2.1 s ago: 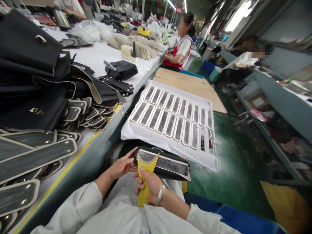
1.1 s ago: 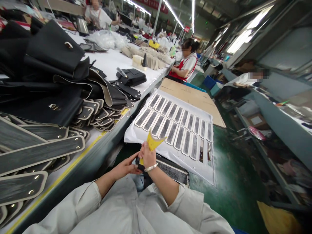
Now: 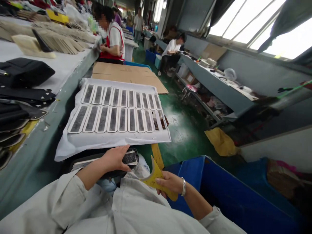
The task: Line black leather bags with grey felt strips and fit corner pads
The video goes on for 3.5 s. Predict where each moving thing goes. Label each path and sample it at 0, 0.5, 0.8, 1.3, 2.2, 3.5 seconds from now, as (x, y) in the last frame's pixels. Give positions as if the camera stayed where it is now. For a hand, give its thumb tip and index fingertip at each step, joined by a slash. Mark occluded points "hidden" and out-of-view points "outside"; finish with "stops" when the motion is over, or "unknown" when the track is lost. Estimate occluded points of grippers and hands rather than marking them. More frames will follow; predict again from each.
yellow plastic scraper tool: (159, 180) (140, 163) (156, 164) (146, 167) (143, 167) (150, 155)
left hand: (130, 169)/(131, 146) (131, 166)/(131, 148) (132, 164)/(132, 147) (131, 162)/(132, 146) (133, 174)/(134, 146) (125, 169)/(126, 148)
right hand: (156, 181)/(155, 186) (138, 153)/(136, 160) (151, 162)/(151, 163) (144, 165)/(147, 171) (140, 164)/(141, 173) (144, 151)/(145, 157)

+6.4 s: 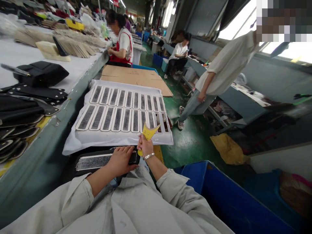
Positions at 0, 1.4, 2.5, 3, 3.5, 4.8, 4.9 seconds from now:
yellow plastic scraper tool: (146, 136) (132, 136) stops
black leather bag with grey felt strip: (106, 161) (113, 162) (116, 155) stops
black leather base panel with studs: hidden outside (19, 193) (69, 182) (105, 164) (107, 158) (107, 158)
left hand: (137, 165)/(135, 148) (136, 156)/(142, 145) unknown
right hand: (143, 134)/(141, 137) (135, 134)/(135, 132) unknown

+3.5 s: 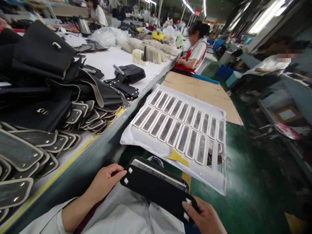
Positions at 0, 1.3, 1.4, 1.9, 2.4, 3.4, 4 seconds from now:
black leather bag with grey felt strip: (158, 172) (158, 172) (158, 172) (158, 172) (158, 172) (143, 183) (141, 184)
black leather base panel with studs: (157, 191) (157, 179) (157, 180) (156, 178) (156, 178) (156, 179) (160, 180)
left hand: (126, 172)/(125, 177) (131, 162)/(126, 166) (131, 162)/(126, 166) (133, 161)/(128, 167) (135, 163)/(127, 169) (171, 199)/(172, 192) (176, 202)/(178, 194)
right hand: (182, 201)/(185, 210) (180, 187)/(182, 196) (180, 187)/(182, 196) (181, 185)/(184, 196) (184, 186)/(188, 197) (184, 190)/(190, 199) (190, 195)/(190, 203)

